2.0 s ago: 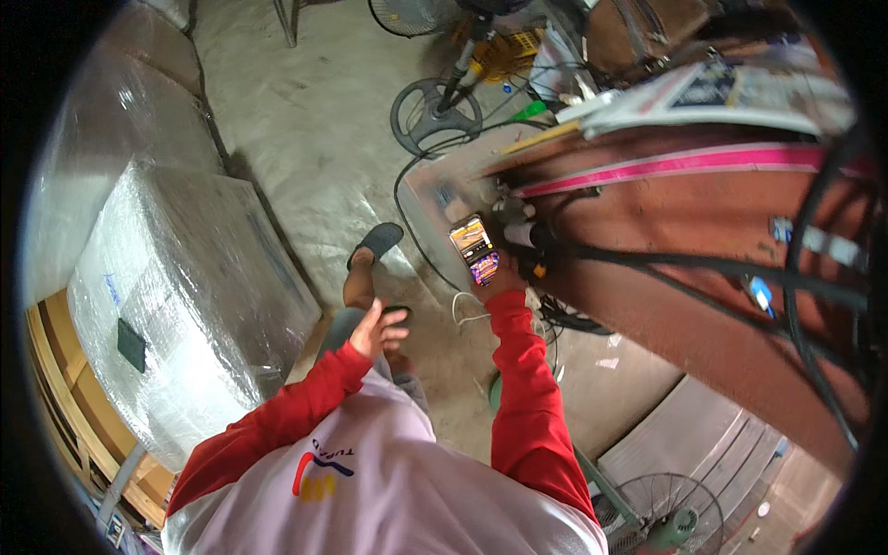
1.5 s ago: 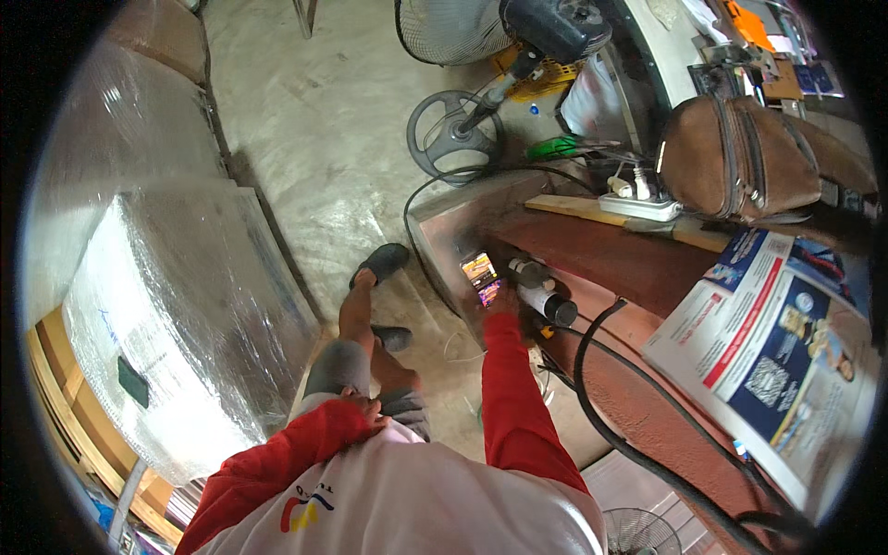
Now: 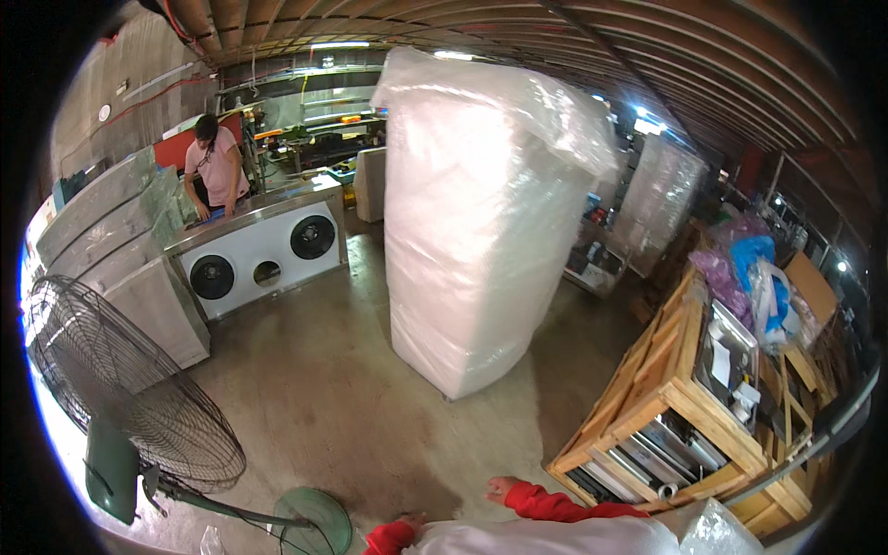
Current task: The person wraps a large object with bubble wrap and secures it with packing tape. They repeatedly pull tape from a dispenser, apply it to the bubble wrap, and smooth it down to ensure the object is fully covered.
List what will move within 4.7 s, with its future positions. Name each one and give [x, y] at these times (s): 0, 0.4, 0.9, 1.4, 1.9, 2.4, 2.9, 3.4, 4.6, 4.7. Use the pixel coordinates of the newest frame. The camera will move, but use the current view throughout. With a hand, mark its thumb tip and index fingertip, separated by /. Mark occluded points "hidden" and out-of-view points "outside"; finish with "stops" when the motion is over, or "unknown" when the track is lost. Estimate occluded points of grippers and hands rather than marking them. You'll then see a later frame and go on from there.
bubble wrap sheet: [499, 104] [499, 104] [509, 43] [525, 33] [517, 37] [529, 42] [536, 37] [525, 44] [530, 67] [535, 52]
left hand: [427, 514]/[428, 522] [386, 262]/[368, 240] [382, 34]/[378, 18] outside outside outside [401, 58]/[411, 48] [386, 21]/[387, 10] [380, 49]/[383, 40] [378, 38]/[379, 30]
right hand: [481, 497]/[486, 482] [559, 289]/[574, 272] [672, 50]/[658, 52] [591, 5]/outside [608, 10]/[626, 20] [603, 16]/[628, 8] [594, 60]/[614, 70] [563, 42]/[589, 7] [614, 62]/[610, 62] [620, 39]/[617, 41]

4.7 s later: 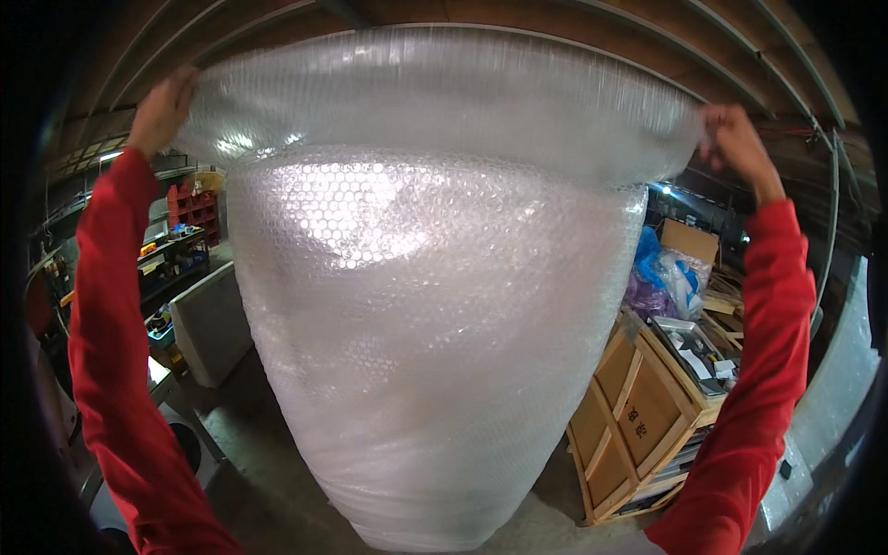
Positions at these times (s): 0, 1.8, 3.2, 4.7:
bubble wrap sheet: [444, 100] [471, 199] hidden hidden
red packing tape dispenser: hidden hidden [497, 254] [447, 225]
left hand: [187, 92]/[192, 73] [340, 197]/[348, 139] [568, 409]/[558, 414] [446, 341]/[443, 346]
right hand: [713, 124]/[694, 119] [653, 256]/[671, 193] [566, 427]/[562, 424] [429, 276]/[430, 272]

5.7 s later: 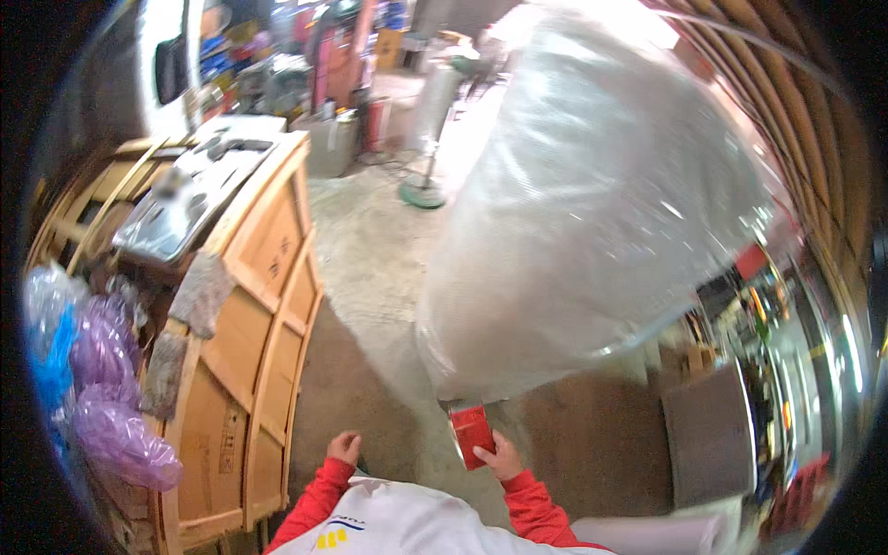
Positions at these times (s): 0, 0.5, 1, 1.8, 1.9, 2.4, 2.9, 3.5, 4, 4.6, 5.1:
red packing tape dispenser: [472, 434] [361, 212] [384, 116] [479, 117] [497, 121] [566, 96] [575, 87] [589, 88] [581, 92] [572, 99] [574, 96]
left hand: [358, 437]/[359, 437] [334, 238]/[336, 240] [355, 167]/[356, 171] [471, 139]/[468, 142] [488, 136]/[487, 139] [571, 149]/[570, 150] [597, 66]/[601, 69] [620, 99]/[622, 75] [593, 83]/[590, 66] [604, 77]/[596, 59] [576, 93]/[567, 85]
right hand: [470, 452]/[476, 423] [384, 299]/[385, 261] [381, 194]/[381, 174] [457, 147]/[483, 147] [476, 146]/[500, 142] [543, 151]/[561, 144] [570, 109]/[568, 85] [587, 93]/[585, 78] [587, 93]/[584, 77] [571, 101]/[568, 93] [577, 100]/[571, 102]

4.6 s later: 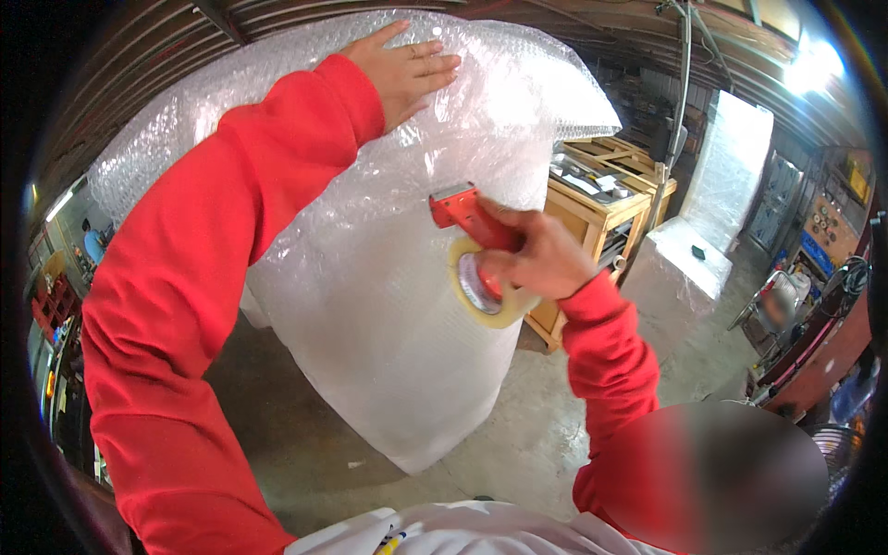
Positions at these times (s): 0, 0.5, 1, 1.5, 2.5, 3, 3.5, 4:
red packing tape dispenser: [480, 247] [482, 244] [526, 193] [518, 302] [497, 304] [458, 194] [515, 263] [500, 438]
left hand: [414, 97]/[450, 69] [462, 181]/[487, 166] [424, 166]/[448, 153] [422, 188]/[452, 160] [493, 216]/[481, 211] [433, 53]/[465, 21] [446, 60]/[459, 35] [478, 118]/[504, 81]
right hand: [478, 254]/[482, 197] [459, 224]/[461, 210] [500, 175]/[507, 175] [505, 317]/[500, 293] [482, 345]/[517, 279] [462, 224]/[472, 175] [497, 267]/[512, 252] [503, 463]/[503, 435]

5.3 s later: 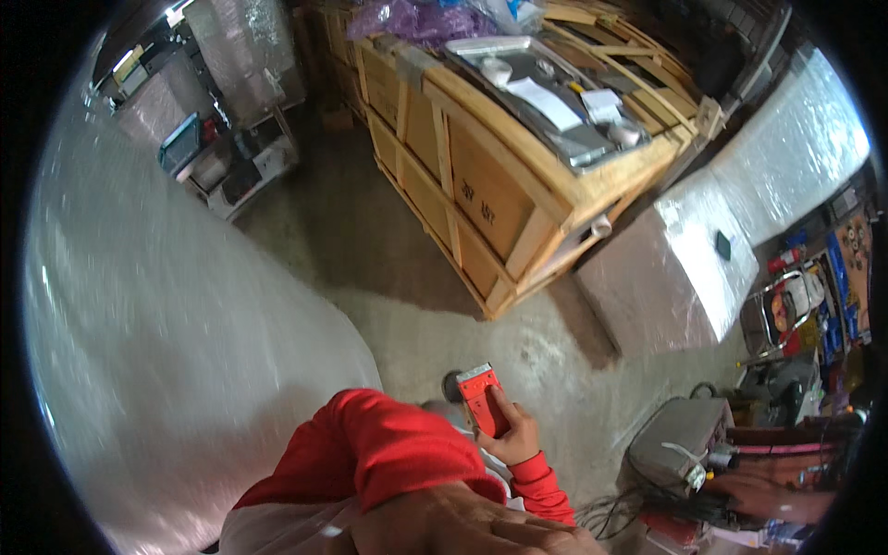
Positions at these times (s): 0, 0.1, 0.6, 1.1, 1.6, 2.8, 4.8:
red packing tape dispenser: [483, 400] [491, 361] [403, 187] [326, 135] [207, 144] hidden hidden
left hand: outside outside [359, 10]/[376, 26] [229, 29]/[221, 35] [143, 82]/[144, 85] unknown
right hand: [479, 430]/[495, 386] [489, 389]/[500, 343] [411, 209]/[407, 173] [330, 147]/[323, 126] [217, 148]/[204, 137] unknown

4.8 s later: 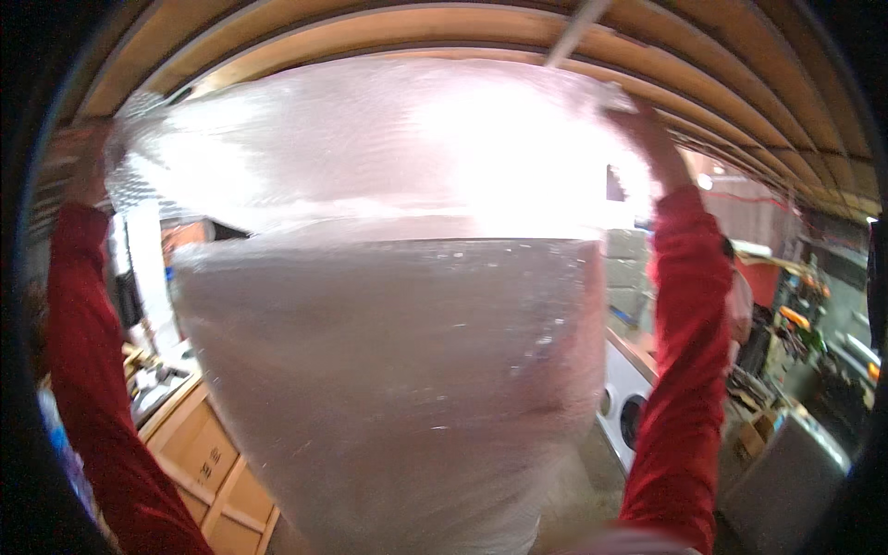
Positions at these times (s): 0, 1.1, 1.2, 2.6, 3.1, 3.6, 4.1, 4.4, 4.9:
bubble wrap sheet: [382, 153] [448, 300] [431, 263] [402, 298] [374, 325] [393, 319] [387, 329] [384, 329] [411, 335]
right hand: [617, 118]/[615, 99] [696, 342]/[706, 290] [725, 302]/[731, 258] [748, 235]/[740, 237] [724, 301]/[731, 279] [702, 335]/[736, 307] [599, 383]/[574, 346] [585, 401]/[562, 371] [535, 387]/[533, 351]

